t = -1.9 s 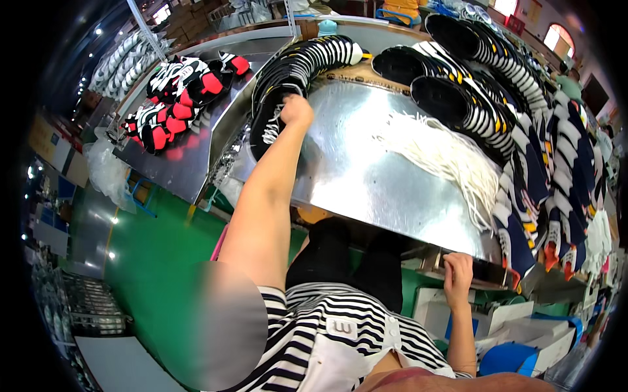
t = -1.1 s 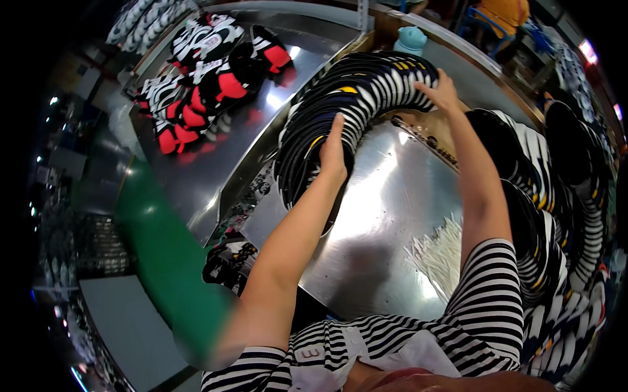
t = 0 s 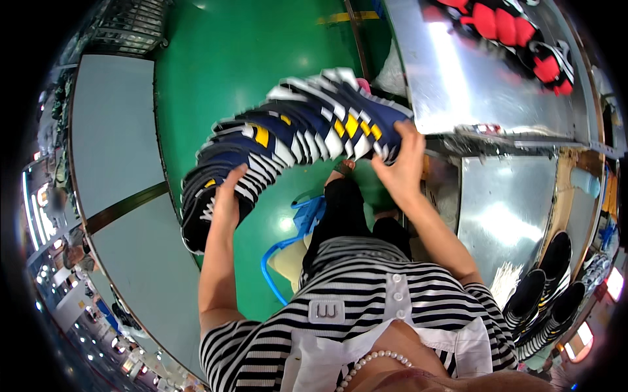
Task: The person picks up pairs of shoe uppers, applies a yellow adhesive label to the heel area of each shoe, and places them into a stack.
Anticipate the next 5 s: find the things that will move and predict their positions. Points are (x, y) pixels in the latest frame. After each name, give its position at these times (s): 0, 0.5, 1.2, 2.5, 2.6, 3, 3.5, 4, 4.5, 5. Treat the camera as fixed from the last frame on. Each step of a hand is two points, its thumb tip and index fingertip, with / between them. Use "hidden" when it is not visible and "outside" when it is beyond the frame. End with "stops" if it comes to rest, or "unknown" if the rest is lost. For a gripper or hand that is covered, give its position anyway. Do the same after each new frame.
curved stack of navy and white shoe uppers: (289, 132) (320, 120) (322, 129) stops
short stack of orange-lined shoe uppers: hidden hidden hidden outside outside outside outside outside outside (505, 356)
left hand: (242, 167)/(244, 159) (312, 126)/(310, 130) (317, 155)/(314, 154) outside outside (473, 389)/(471, 391) (472, 387)/(469, 390) (456, 385)/(468, 384) (460, 378)/(464, 383) outside
right hand: (382, 155)/(400, 124) (360, 136)/(369, 126) (361, 172)/(366, 168) (438, 391)/(436, 384) (439, 390)/(436, 383) (440, 390)/(437, 379) (448, 389)/(448, 379) (446, 390)/(447, 376) (453, 384)/(450, 373) (451, 384)/(450, 376)

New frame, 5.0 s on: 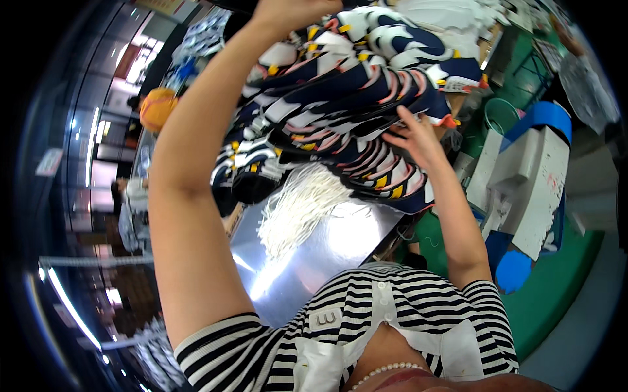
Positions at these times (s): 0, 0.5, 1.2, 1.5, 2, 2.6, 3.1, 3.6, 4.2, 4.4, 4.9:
short stack of orange-lined shoe uppers: (262, 189) (207, 292) (240, 286) (213, 269) stops
long stack of orange-lined shoe uppers: (348, 98) (348, 98) (348, 98) (348, 98) (364, 97) (209, 214) (244, 318) (232, 303) (234, 309) stops
long stack of orange-lined shoe uppers: (368, 169) (368, 169) (368, 169) (368, 169) (368, 169) (368, 169) (368, 169) (368, 169) (368, 169) (368, 169) (355, 152)
bundle of white shoelaces: (302, 204) (302, 204) (302, 204) (302, 204) (302, 204) (302, 204) (302, 204) (302, 204) (293, 194) (276, 211) (276, 211)
left hand: outside (216, 277)/(216, 282) (233, 275)/(236, 272) (211, 210)/(197, 191) (362, 105)/(357, 79) (207, 266)/(184, 245) (247, 324)/(232, 325) (239, 313)/(222, 314) (290, 229)/(273, 212) (258, 194)/(250, 174) (288, 109)/(296, 100)
right hand: (401, 108)/(405, 109) (419, 105)/(407, 109) (414, 106)/(407, 109) (411, 105)/(413, 103) (404, 105)/(416, 104) (232, 213)/(227, 205) (246, 301)/(247, 301) (280, 271)/(282, 270) (330, 197)/(327, 185) (347, 231)/(351, 224) (408, 203)/(411, 198)

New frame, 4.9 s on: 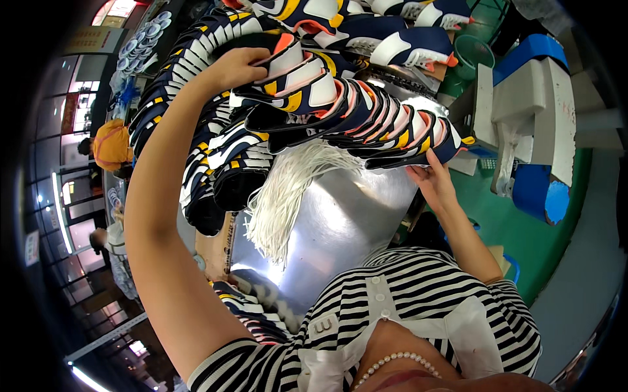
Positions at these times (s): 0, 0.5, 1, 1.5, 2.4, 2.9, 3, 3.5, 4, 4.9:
long stack of orange-lined shoe uppers: (353, 110) (361, 129) (349, 236) (341, 233) (305, 238) stops
bundle of white shoelaces: (289, 186) (289, 186) (289, 186) (289, 186) (289, 186) (289, 186) (289, 186) (289, 186) (281, 179) (284, 204)
long stack of navy and white shoe uppers: (243, 152) (243, 152) (243, 152) (243, 152) (240, 136) (215, 278) (215, 274) (209, 251) (203, 256) (203, 256)
left hand: (261, 77)/(266, 65) (341, 167)/(323, 135) (358, 291)/(345, 281) (339, 339)/(343, 322) (236, 153)/(238, 146) (205, 299)/(203, 295) (206, 292)/(205, 291) (208, 284)/(210, 285) (296, 250)/(280, 238) (275, 319)/(272, 324)
right hand: (431, 153)/(428, 147) (420, 159)/(423, 144) (387, 225)/(387, 198) (393, 123)/(396, 113) (315, 75)/(293, 48) (215, 223)/(195, 211) (210, 224)/(194, 215) (229, 218)/(203, 217) (345, 161)/(311, 153) (349, 126)/(338, 108)

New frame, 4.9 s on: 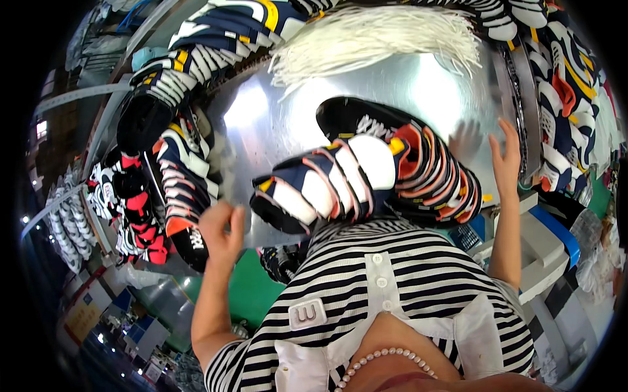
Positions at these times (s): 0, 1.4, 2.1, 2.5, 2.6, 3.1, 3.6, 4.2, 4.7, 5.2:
long stack of orange-lined shoe uppers: (392, 171) (392, 171) (392, 171) (392, 171) (392, 171) (385, 135) (380, 119) (352, 138) (358, 100) (393, 135)
blue plastic stool: hidden hidden (355, 255) (359, 228) (363, 232) hidden hidden hidden hidden hidden
left hand: (245, 212)/(234, 216) (328, 248)/(328, 245) (362, 262)/(363, 249) (344, 242)/(344, 232) (339, 245)/(340, 235) (315, 123)/(300, 94) (357, 118)/(352, 76) (289, 135)/(271, 94) (307, 91)/(299, 60) (360, 151)/(365, 114)
right hand: (493, 137)/(503, 121) (474, 219)/(460, 218) (452, 229)/(448, 224) (447, 223)/(447, 214) (449, 225)/(448, 219) (433, 184)/(460, 157) (401, 94)/(426, 61) (331, 108)/(345, 68) (348, 73)/(355, 53) (455, 174)/(473, 162)

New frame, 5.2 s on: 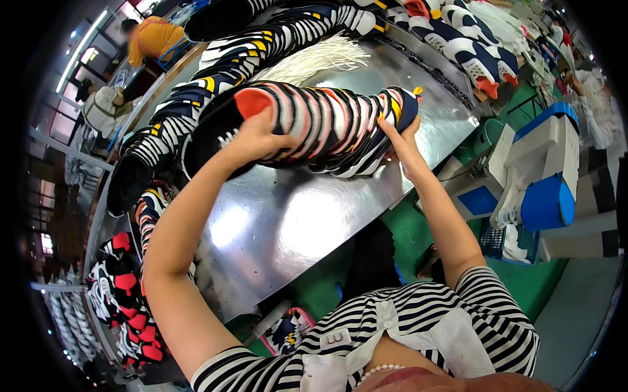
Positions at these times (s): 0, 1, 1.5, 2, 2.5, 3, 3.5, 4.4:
long stack of orange-lined shoe uppers: (319, 125) (415, 267) (446, 261) (434, 262) (444, 255) (459, 252) (462, 261) (493, 278)
left hand: (288, 136)/(281, 110) (470, 270)/(462, 276) (479, 295)/(459, 278) (464, 175)/(462, 157) (470, 177)/(471, 162) (469, 284)/(468, 277) (485, 257)/(460, 261) (478, 207)/(474, 208)
right hand: (388, 119)/(409, 117) (463, 248)/(443, 250) (461, 269)/(465, 257) (442, 267)/(450, 247) (450, 257)/(457, 236) (461, 259)/(471, 238) (483, 260)/(480, 249) (506, 230)/(504, 224)

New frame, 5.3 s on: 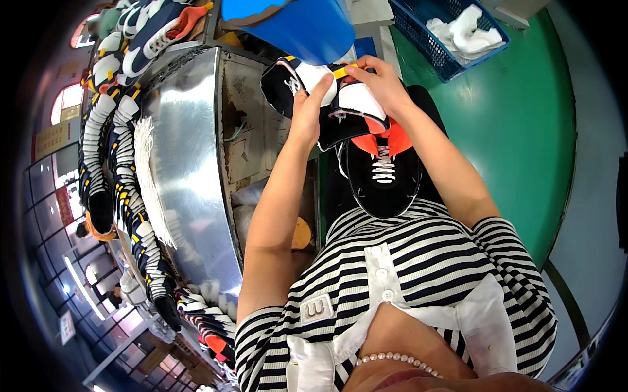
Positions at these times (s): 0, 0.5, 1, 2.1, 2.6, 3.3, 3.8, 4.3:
long stack of orange-lined shoe uppers: (383, 157) (383, 157) (383, 157) (373, 146) (387, 125) (349, 143) (370, 141) (361, 149)
shoe upper with yellow heel tab: (299, 86) (267, 92) (289, 109) (158, 161) (168, 149) stops
shoe upper with yellow heel tab: (353, 113) (346, 111) (328, 95) (153, 138) (166, 118) stops
shoe upper with yellow heel tab: hidden hidden hidden hidden hidden (255, 125) (286, 117) (301, 88)
left hand: (328, 76)/(329, 73) (273, 81)/(281, 73) (342, 100)/(333, 88) (158, 125)/(150, 127) (335, 146)/(347, 140) (283, 109)/(286, 107) (301, 110)/(304, 109) (332, 77)/(333, 71)
right hand: (348, 70)/(349, 74) (373, 55)/(369, 64) (339, 94)/(356, 75) (386, 123)/(380, 98) (405, 103)/(427, 75) (366, 88)/(362, 74) (393, 88)/(391, 93) (351, 71)/(349, 73)

